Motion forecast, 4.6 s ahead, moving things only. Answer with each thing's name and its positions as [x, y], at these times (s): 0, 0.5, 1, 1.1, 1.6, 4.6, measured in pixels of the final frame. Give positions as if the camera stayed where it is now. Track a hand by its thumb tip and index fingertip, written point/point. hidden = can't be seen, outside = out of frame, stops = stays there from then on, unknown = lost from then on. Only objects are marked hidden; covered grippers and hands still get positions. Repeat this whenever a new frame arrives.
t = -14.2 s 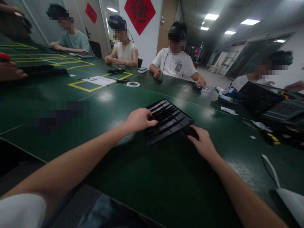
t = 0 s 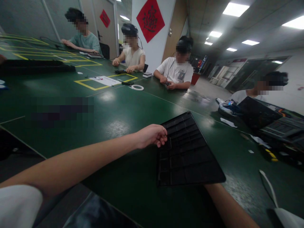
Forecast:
black ribbed plastic panel: [187, 152] [188, 153] [174, 133] [161, 124] [160, 128] [188, 151]
left hand: [165, 135]/[167, 136] [171, 151]/[170, 140] [162, 134]/[157, 128] [154, 125]/[148, 122] [156, 128]/[149, 124] [167, 139]/[168, 139]

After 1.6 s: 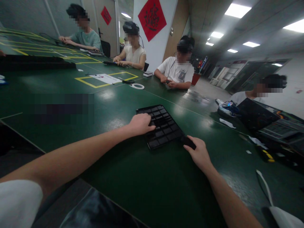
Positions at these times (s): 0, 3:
black ribbed plastic panel: [160, 126] [187, 149]
left hand: [156, 127]/[149, 123] [167, 137]/[168, 137]

